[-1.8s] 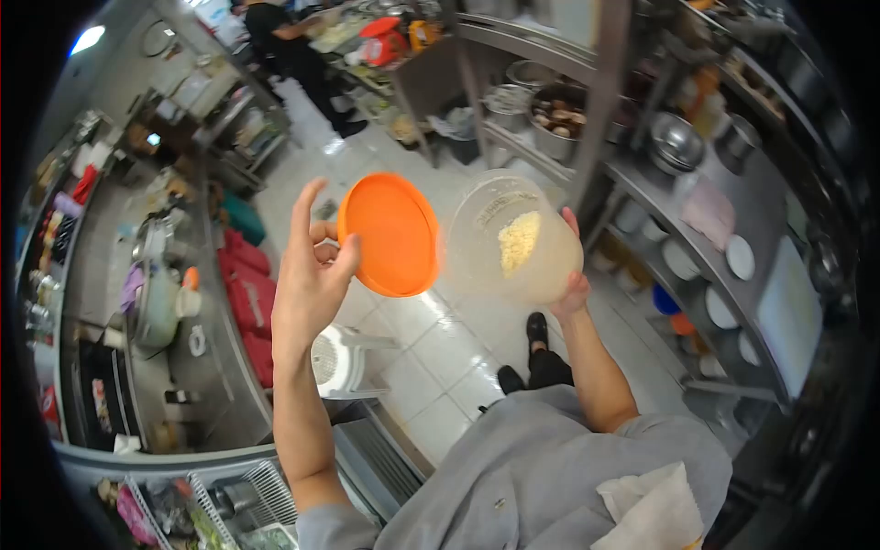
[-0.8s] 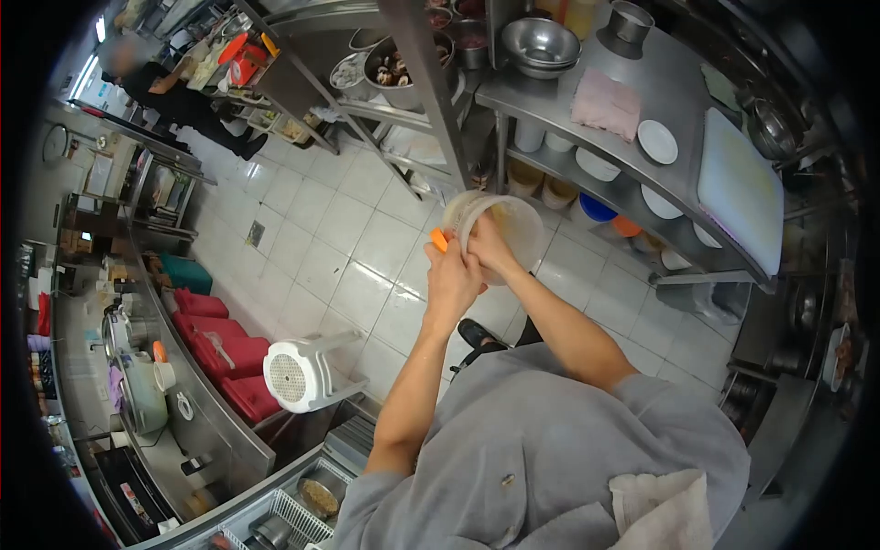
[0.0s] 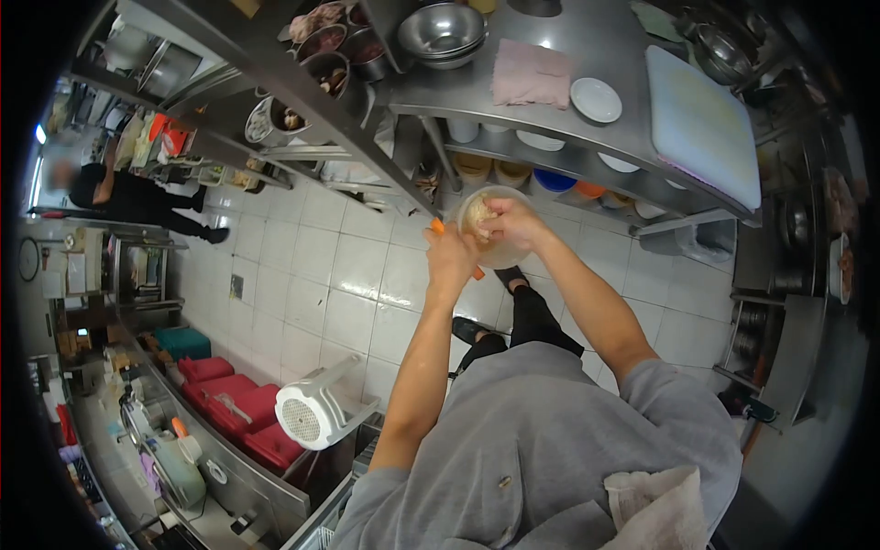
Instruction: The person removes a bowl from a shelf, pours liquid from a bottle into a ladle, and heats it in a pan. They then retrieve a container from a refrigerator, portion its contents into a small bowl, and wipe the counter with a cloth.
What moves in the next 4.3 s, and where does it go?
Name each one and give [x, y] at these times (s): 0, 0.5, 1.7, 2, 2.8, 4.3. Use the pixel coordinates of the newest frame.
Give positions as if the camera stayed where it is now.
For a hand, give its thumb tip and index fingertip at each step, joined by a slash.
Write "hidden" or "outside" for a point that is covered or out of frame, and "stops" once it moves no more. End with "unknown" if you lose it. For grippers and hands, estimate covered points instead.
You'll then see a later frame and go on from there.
translucent plastic container: [495, 228] [562, 163] [573, 171] [572, 175] [444, 232] [199, 397]
orange lid: [457, 250] [539, 205] [554, 206] [551, 208] [387, 245] [196, 404]
handful of shredded cheese: [481, 216] [591, 105] [594, 100] [593, 103] stops
left hand: [467, 233]/[459, 230] [533, 162]/[526, 171] [547, 171]/[538, 180] [546, 172]/[537, 180] [404, 249]/[393, 248] [282, 494]/[282, 506]
right hand: [479, 222]/[471, 209] [596, 115]/[580, 99] [605, 89]/[591, 82] [612, 104]/[595, 91] [494, 148]/[460, 172] [188, 387]/[199, 407]

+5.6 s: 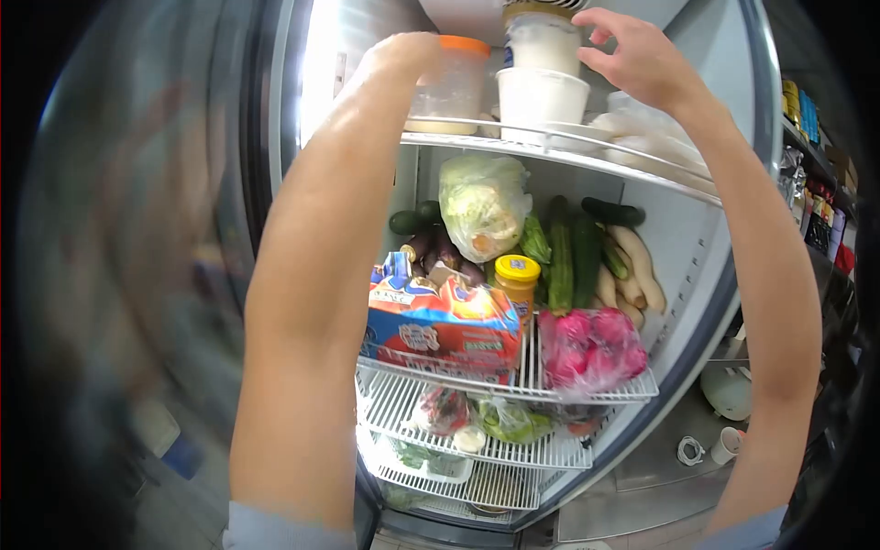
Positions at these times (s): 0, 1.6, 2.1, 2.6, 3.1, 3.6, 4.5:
glass refrigerator door: [137, 275] [137, 275] [137, 275] [460, 455] [401, 527] hidden hidden

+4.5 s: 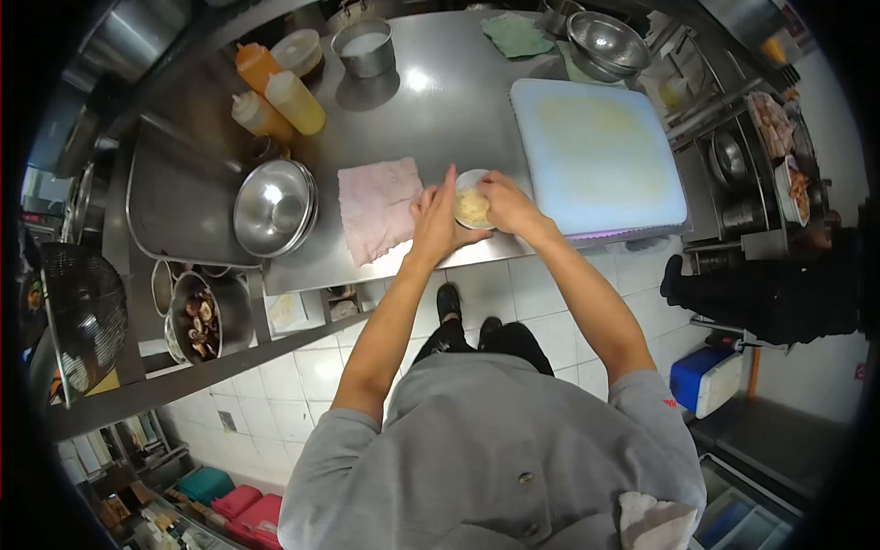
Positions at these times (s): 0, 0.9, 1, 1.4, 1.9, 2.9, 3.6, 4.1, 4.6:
left hand: [486, 238]/[449, 168] [480, 225]/[446, 165] [480, 226]/[446, 167] [496, 250]/[445, 201] [491, 249]/[447, 189] [488, 232]/[445, 171] [496, 234]/[447, 171] [466, 216]/[426, 165] [419, 233]/[383, 190]
right hand: [497, 203]/[480, 186] [465, 215]/[460, 195] [465, 217]/[460, 197] [479, 206]/[475, 181] [476, 217]/[472, 186] [467, 211]/[463, 195] [502, 194]/[501, 175] [546, 207]/[544, 182] [601, 343]/[599, 324]

